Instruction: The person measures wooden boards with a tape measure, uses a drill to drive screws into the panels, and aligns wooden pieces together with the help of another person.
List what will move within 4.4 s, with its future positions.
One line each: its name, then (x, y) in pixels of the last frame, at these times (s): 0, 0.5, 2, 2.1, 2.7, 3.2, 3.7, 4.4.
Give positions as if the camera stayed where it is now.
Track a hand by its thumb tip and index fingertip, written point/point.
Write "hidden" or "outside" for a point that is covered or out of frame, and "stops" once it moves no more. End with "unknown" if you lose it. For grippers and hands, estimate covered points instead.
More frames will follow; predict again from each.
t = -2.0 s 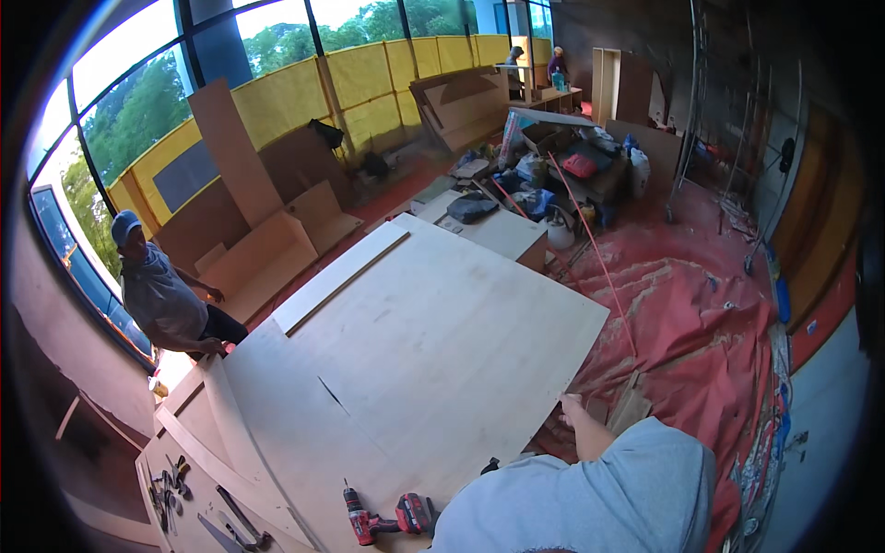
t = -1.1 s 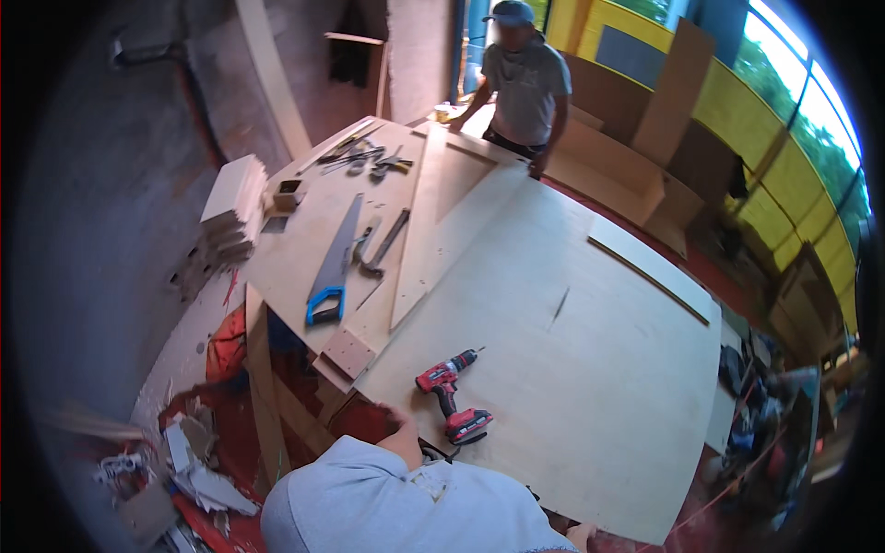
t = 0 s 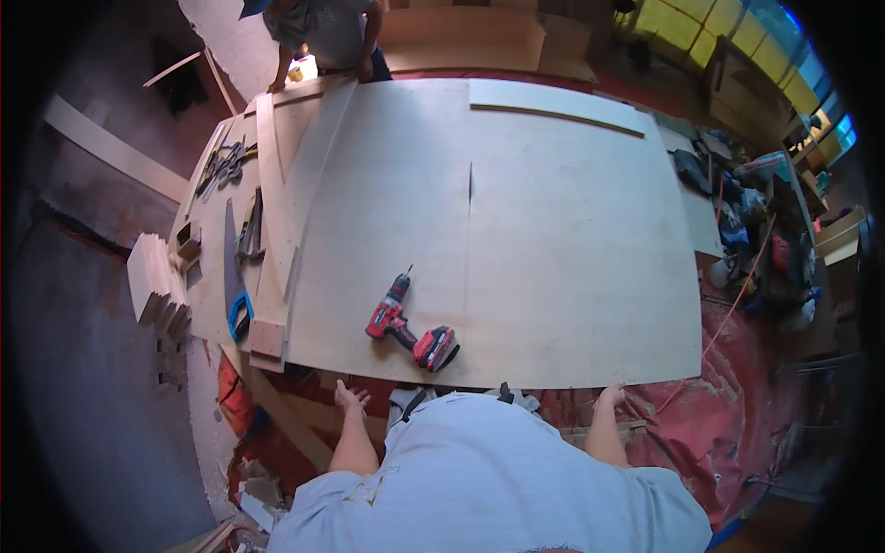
red and black cordless drill: (397, 328) (397, 328) (396, 326) (397, 327) (259, 309) (206, 322) (210, 302) (206, 303)
left hand: (335, 376)/(345, 381) (264, 373)/(280, 382) (290, 368)/(297, 368) (295, 371)/(301, 371) (283, 313)/(294, 314) (235, 323)/(238, 320) (212, 298)/(218, 299) (209, 300)/(215, 300)
right hand: (626, 381)/(615, 386) (592, 388)/(585, 390) (409, 347)/(418, 340) (409, 347)/(418, 340) (290, 338)/(307, 327) (249, 344)/(246, 329) (366, 349)/(377, 343) (344, 356)/(355, 353)

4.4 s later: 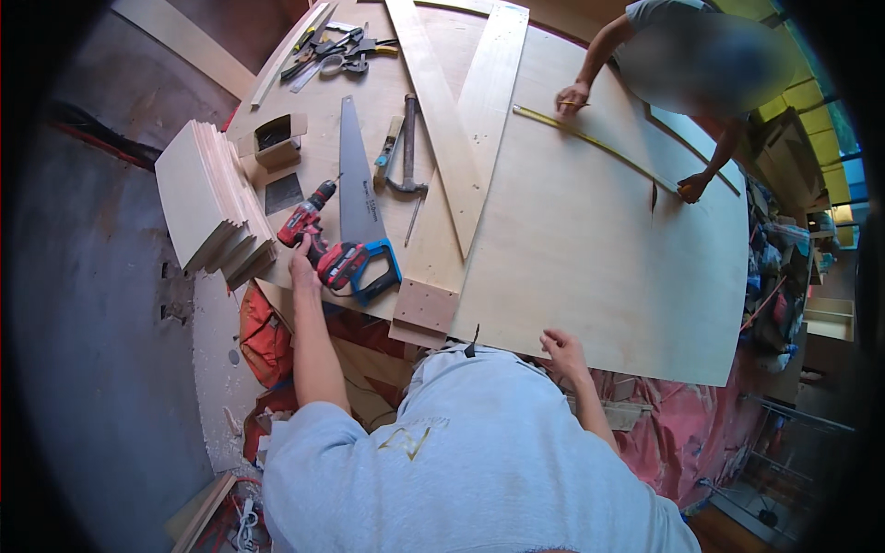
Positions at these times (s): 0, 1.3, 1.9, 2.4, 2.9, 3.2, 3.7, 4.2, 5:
red and black cordless drill: (314, 242) (591, 347) (562, 324) (558, 325) (559, 321) (562, 316) (563, 313) (549, 317) (555, 322)
left hand: (305, 233)/(313, 234) (376, 295)/(375, 300) (398, 304)/(378, 306) (379, 297)/(356, 300) (381, 295)/(367, 300) (387, 293)/(368, 299) (386, 288)/(370, 294) (371, 288)/(356, 295) (380, 296)/(363, 301)
right hand: (541, 340)/(542, 335) (576, 341)/(580, 336) (563, 337)/(567, 321) (565, 337)/(565, 314) (565, 329)/(561, 303) (567, 328)/(562, 294) (565, 324)/(562, 292) (549, 326)/(554, 298) (551, 327)/(557, 300)

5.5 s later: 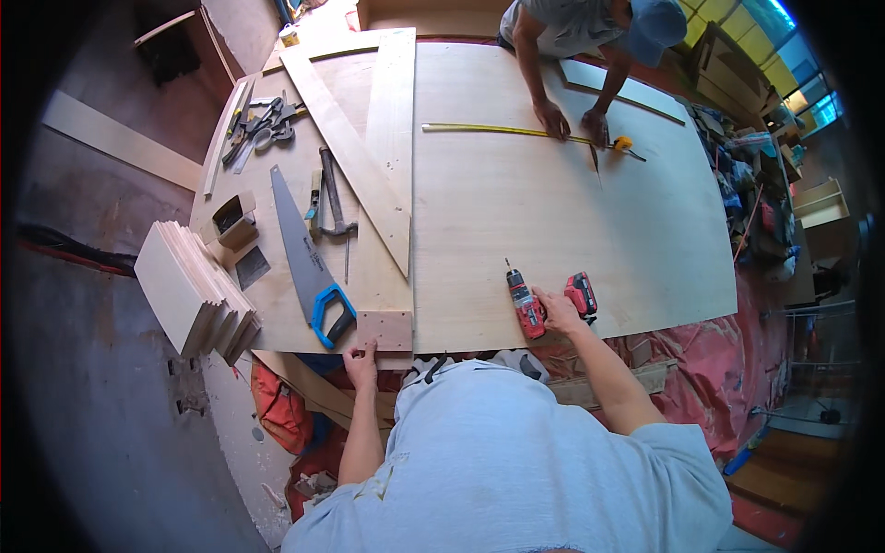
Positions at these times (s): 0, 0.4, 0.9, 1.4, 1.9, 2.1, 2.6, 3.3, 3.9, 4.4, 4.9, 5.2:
left hand: (374, 341)/(357, 348) (375, 345)/(356, 343) (217, 136)/(259, 6) (675, 62)/outside (771, 274)/(808, 241) (806, 320)/(825, 271) (408, 80)/(402, 80) (374, 169)/(336, 175) (384, 181)/(345, 175) (384, 179)/(352, 174) stops

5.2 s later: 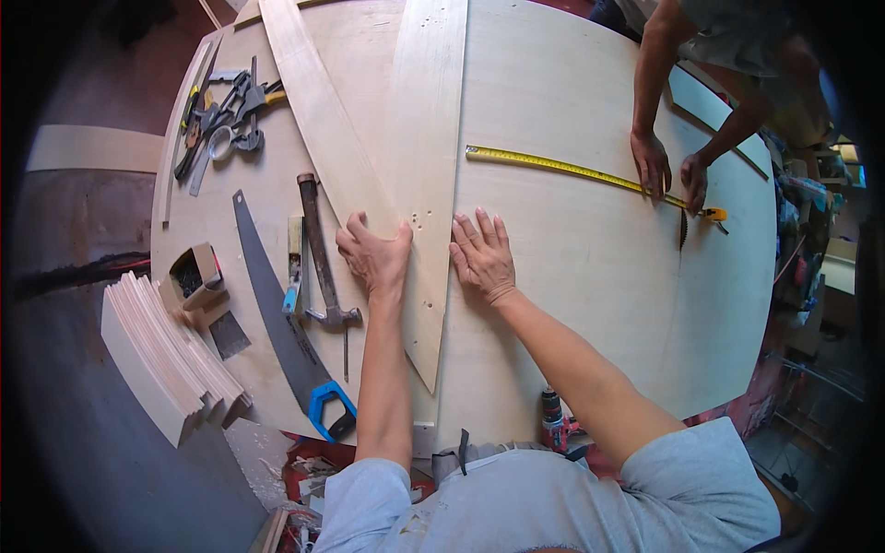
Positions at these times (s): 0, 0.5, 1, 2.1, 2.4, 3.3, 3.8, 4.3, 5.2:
left hand: (401, 227)/(355, 217) (405, 226)/(360, 216) (404, 230)/(360, 219) (407, 232)/(363, 220) (408, 232)/(364, 219) (403, 233)/(355, 223) (404, 232)/(356, 224) (406, 217)/(359, 218) (326, 178)/(321, 167)
right hand: (453, 248)/(454, 225) (457, 247)/(458, 223) (455, 250)/(460, 224) (453, 250)/(463, 223) (453, 250)/(462, 223) (447, 252)/(459, 226) (449, 251)/(461, 224) (454, 245)/(467, 216) (597, 360)/(596, 345)

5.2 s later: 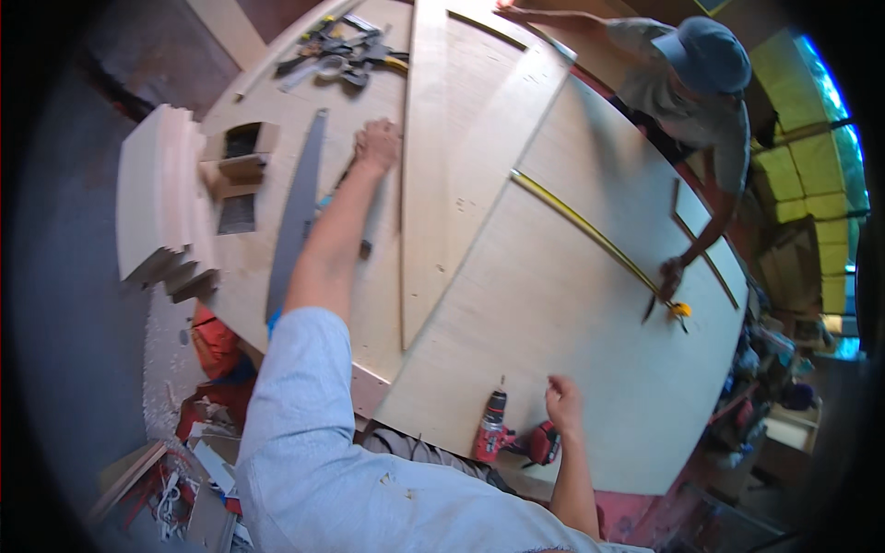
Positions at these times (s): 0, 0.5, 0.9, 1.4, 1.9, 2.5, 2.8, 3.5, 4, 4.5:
red and black cordless drill: (505, 441) (505, 439) (511, 439) (490, 422) (454, 422) (432, 416) (412, 402) (405, 393) (404, 383) (460, 388)
small dark screw: (395, 132) (394, 130) (392, 231) (396, 371) (386, 369) hidden hidden hidden hidden hidden
left hand: (395, 141)/(395, 132) (390, 124)/(389, 124) (346, 286)/(349, 277) (366, 360)/(376, 356) (371, 360)/(382, 362) (376, 354)/(388, 358) (371, 353)/(384, 348) (384, 370)/(390, 359) (397, 376)/(395, 367) (324, 305)/(307, 295)
right hand: (547, 387)/(550, 375) (502, 446)/(506, 409) (508, 449)/(512, 417) (465, 436)/(469, 406) (439, 443)/(435, 403) (431, 435)/(420, 399) (412, 418)/(410, 395) (404, 403)/(407, 388) (407, 395)/(409, 382) (455, 401)/(459, 395)

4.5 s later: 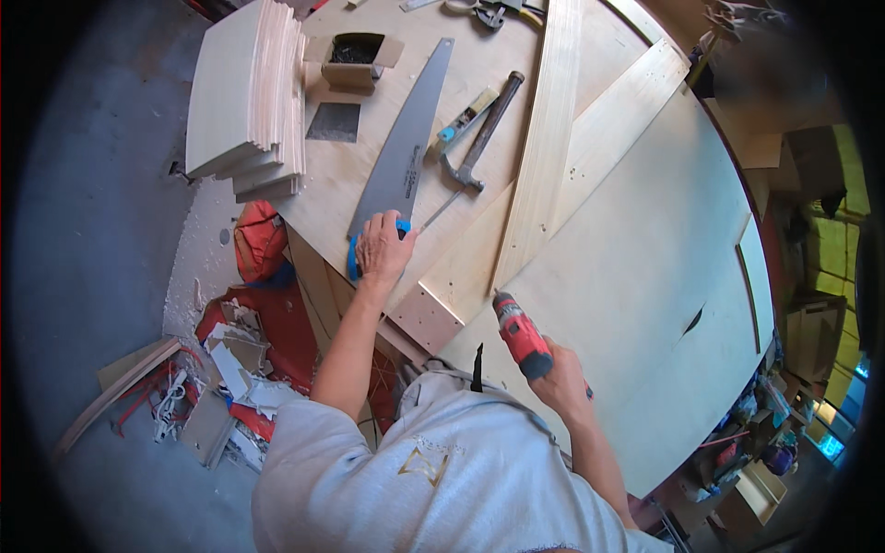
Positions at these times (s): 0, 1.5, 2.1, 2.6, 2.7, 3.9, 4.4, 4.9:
red and black cordless drill: (527, 344) (546, 382) (543, 373) (549, 377) (550, 375) (618, 377) (622, 361) (637, 299)
small dark screw: hidden hidden hidden hidden hidden (576, 279) (572, 282) (585, 237)
left hand: (414, 232)/(399, 219) (340, 61)/(339, 60) (348, 53)/(337, 52) (357, 51)/(357, 50) (365, 64)/(366, 62) (569, 273)/(578, 269) (570, 274)/(576, 274) (580, 230)/(584, 233)
right hand: (532, 357)/(535, 352) (547, 394)/(550, 386) (539, 387)/(541, 375) (542, 390)/(544, 376) (541, 389)/(545, 375) (590, 391)/(601, 372) (600, 373)/(610, 358) (614, 316)/(622, 301)

